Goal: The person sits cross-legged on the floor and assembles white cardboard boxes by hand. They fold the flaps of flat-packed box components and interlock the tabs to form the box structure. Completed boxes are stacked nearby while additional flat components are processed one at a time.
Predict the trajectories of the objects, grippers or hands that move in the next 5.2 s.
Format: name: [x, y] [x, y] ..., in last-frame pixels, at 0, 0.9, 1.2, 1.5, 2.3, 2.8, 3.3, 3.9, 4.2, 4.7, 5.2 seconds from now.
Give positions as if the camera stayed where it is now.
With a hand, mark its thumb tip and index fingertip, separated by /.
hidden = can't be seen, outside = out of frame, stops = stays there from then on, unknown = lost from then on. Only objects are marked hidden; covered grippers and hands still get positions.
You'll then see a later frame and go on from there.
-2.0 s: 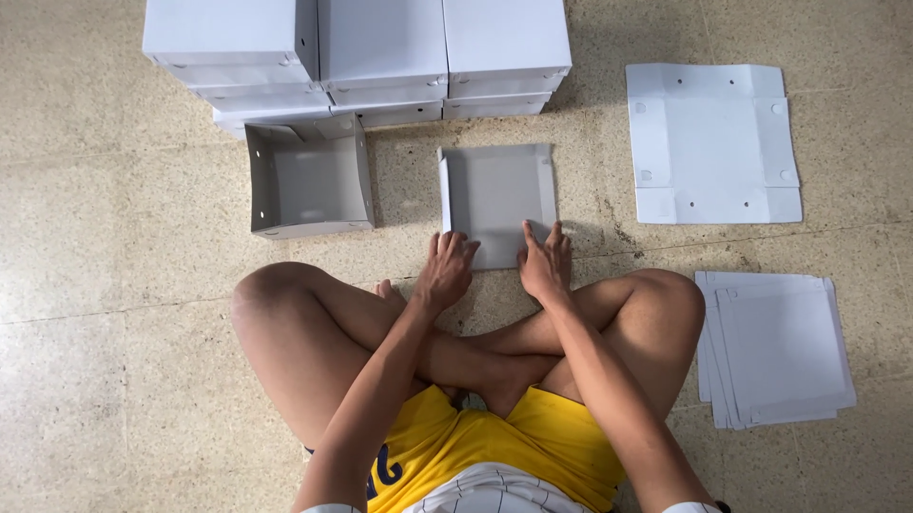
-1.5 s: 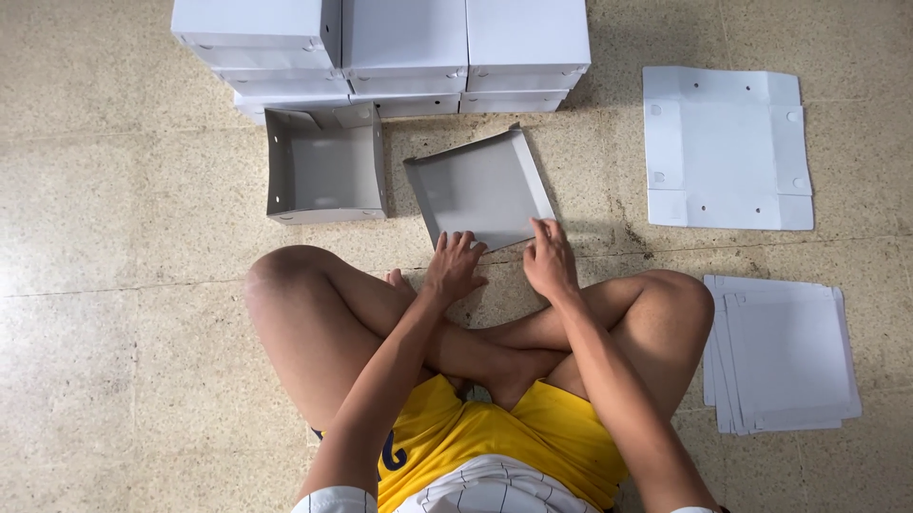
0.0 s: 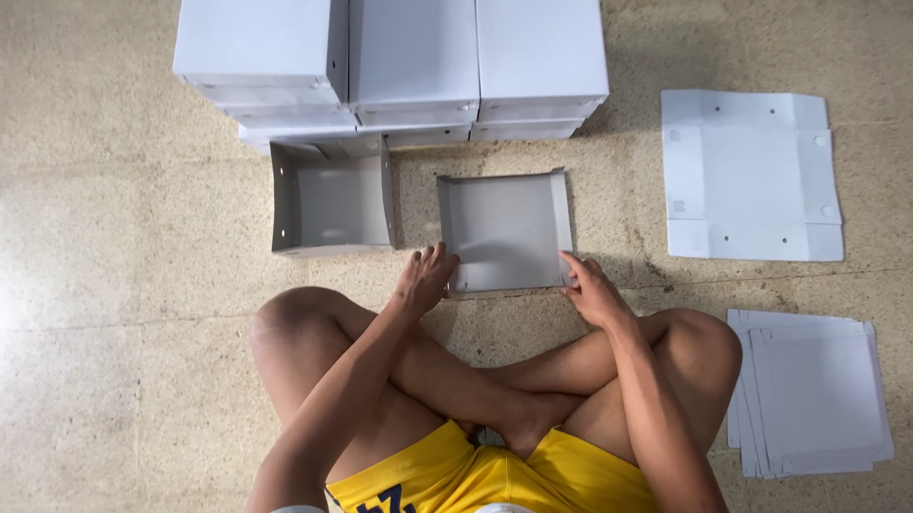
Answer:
left hand: [444, 297]/[450, 263] [441, 269]/[440, 268] [442, 269]/[442, 269] [440, 268]/[440, 272] [445, 273]/[450, 271] [443, 268]/[449, 270] [443, 274]/[448, 261] [456, 301]/[457, 274] [457, 281]/[459, 268] [459, 276]/[464, 275] [462, 288]/[461, 285]
right hand: [561, 291]/[562, 254] [564, 288]/[564, 258] [568, 279]/[566, 280] [571, 280]/[570, 280] [559, 281]/[563, 278] [564, 284]/[562, 275] [564, 279]/[563, 263] [549, 299]/[550, 275] [551, 286]/[554, 268] [555, 285]/[545, 277] [545, 291]/[548, 268]

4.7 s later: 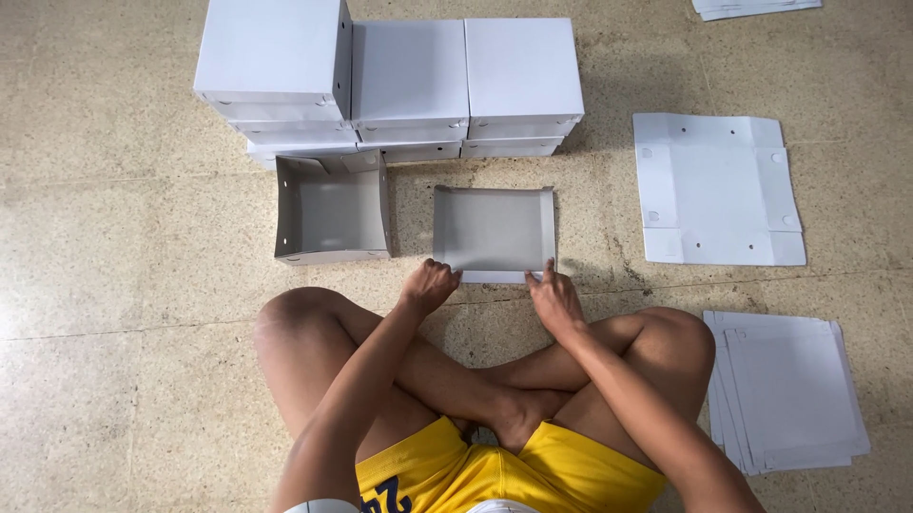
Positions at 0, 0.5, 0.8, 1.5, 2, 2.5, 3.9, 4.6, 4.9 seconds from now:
gray and white cardboard box lid: [494, 235] [490, 230] [483, 230] [479, 214] [479, 248] [467, 239] [452, 245] [463, 234] [463, 238]
left hand: [447, 280]/[452, 279] [450, 290]/[449, 288] [464, 299]/[464, 299] [482, 284]/[507, 257] [492, 315]/[512, 287] [497, 317]/[511, 282] [488, 311]/[497, 267] [497, 297]/[503, 274] [498, 303]/[508, 277]
right hand: [537, 285]/[528, 279] [528, 291]/[530, 270] [516, 269]/[532, 247] [524, 244]/[538, 214] [518, 276]/[531, 244] [511, 259]/[525, 223] [502, 304]/[505, 303] [508, 293]/[508, 289] [512, 301]/[511, 293]

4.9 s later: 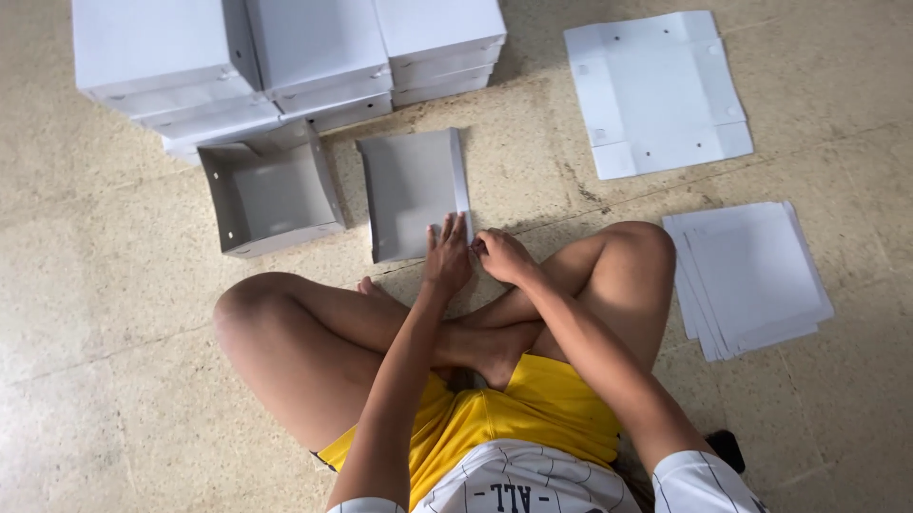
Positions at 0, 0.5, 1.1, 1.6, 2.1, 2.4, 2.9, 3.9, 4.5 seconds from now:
gray and white cardboard box lid: [415, 195] [411, 192] [414, 194] [416, 198] [416, 200] [415, 200] [426, 224] [426, 230] [432, 217]
left hand: [465, 253]/[470, 225] [469, 241]/[464, 220] [466, 240]/[468, 230] [466, 244]/[468, 239] [465, 251]/[467, 245] [466, 251]/[467, 247] [472, 259]/[469, 250] [477, 257]/[472, 222] [478, 254]/[483, 220]
right hand: [477, 247]/[475, 239] [475, 243]/[473, 243] [475, 239]/[475, 237] [472, 234]/[475, 235] [464, 171]/[462, 172] [459, 156]/[459, 157] [477, 204]/[471, 174] [450, 199]/[467, 194] [509, 211]/[501, 187]

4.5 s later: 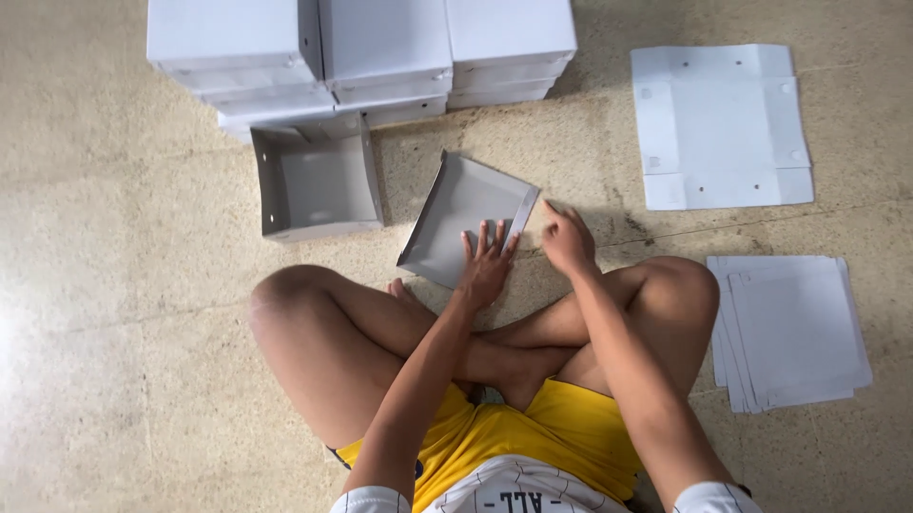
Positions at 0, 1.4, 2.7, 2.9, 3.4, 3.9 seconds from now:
gray and white cardboard box lid: [468, 224] [472, 180] [454, 188] [458, 177] stops
left hand: [508, 267]/[519, 234] [467, 272]/[476, 242] [412, 246]/[408, 239] [406, 227]/[404, 220] [403, 216]/[402, 207] [400, 210]/[398, 215]
right hand: [548, 229]/[542, 203] [495, 275]/[485, 234] [514, 234]/[514, 225] [520, 228]/[519, 221] [517, 224]/[521, 215] [513, 225]/[525, 212]

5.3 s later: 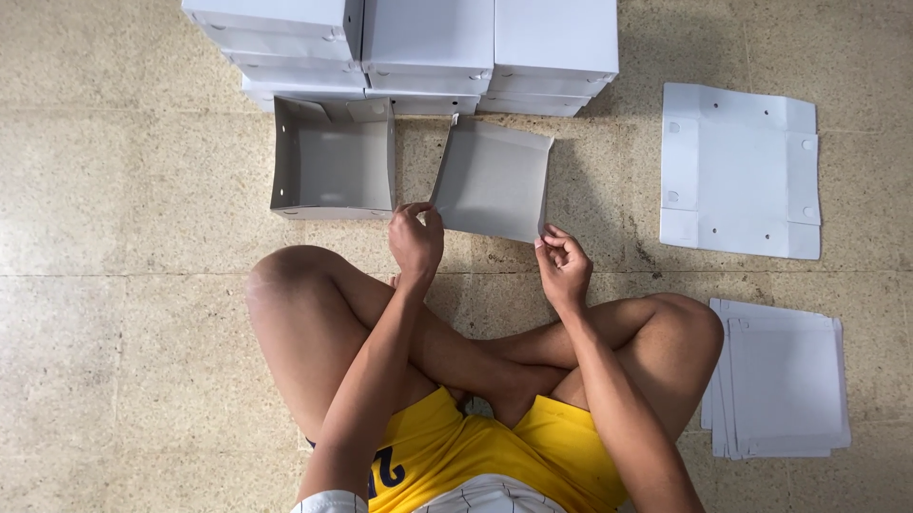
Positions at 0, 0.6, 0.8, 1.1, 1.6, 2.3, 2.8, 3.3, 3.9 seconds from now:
left hand: [431, 212]/[433, 209] [437, 228]/[433, 209] [435, 227]/[440, 220] [435, 225]/[440, 219] [430, 231]/[432, 230] [435, 231]/[433, 229] [443, 235]/[438, 233] [440, 236]/[437, 234] [434, 229]/[432, 237]

